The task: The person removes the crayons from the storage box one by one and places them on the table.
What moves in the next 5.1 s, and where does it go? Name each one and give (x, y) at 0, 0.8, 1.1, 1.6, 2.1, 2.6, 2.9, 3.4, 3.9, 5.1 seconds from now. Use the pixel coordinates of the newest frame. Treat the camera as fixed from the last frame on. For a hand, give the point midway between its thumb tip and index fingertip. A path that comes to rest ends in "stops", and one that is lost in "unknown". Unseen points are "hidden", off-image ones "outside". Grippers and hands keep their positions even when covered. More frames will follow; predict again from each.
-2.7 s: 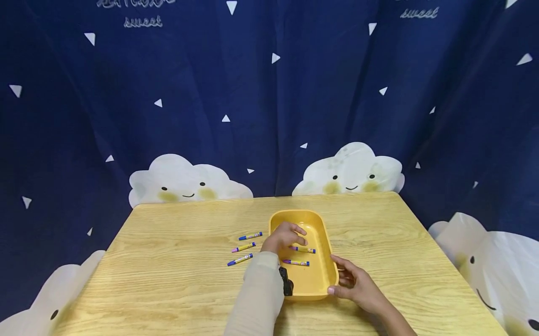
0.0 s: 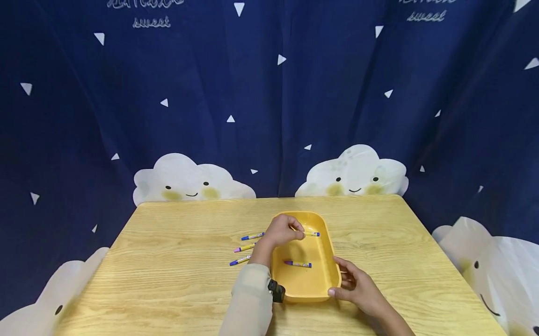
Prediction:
pink crayon with yellow wrapper: (307, 233) (288, 240) (278, 244) (264, 255) (247, 264) (242, 267) (240, 269) (240, 272) stops
left hand: (305, 235) (286, 242) (276, 246) (263, 257) (247, 266) (242, 270) (240, 272) (239, 275) (241, 268) (279, 242)

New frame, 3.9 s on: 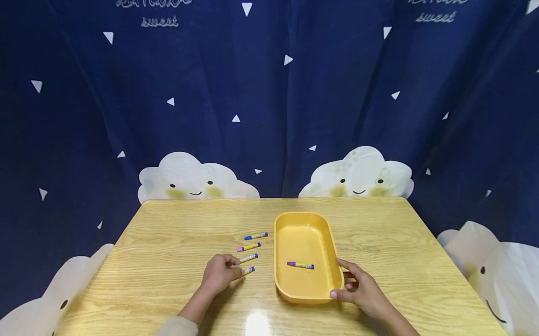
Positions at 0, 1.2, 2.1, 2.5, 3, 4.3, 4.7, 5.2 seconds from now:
purple crayon with yellow wrapper: (301, 265) (301, 265) (301, 265) (301, 265) (306, 266) (312, 264) (316, 257) (318, 256)
left hand: (244, 268) (283, 242) (312, 243) (312, 247) (313, 253) (312, 264) (316, 256) (317, 257)

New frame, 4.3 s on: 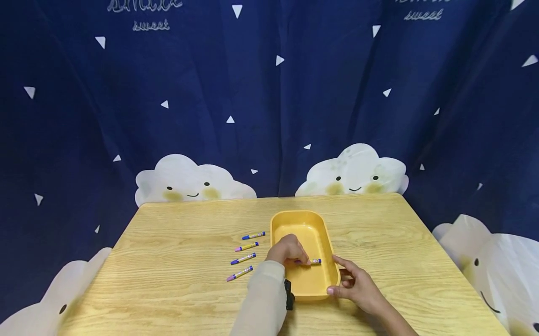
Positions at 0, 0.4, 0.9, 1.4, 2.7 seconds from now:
purple crayon with yellow wrapper: (308, 261) (312, 254) (313, 254) (302, 256) (243, 279)
left hand: (309, 261) (312, 253) (313, 254) (300, 257) (244, 282)

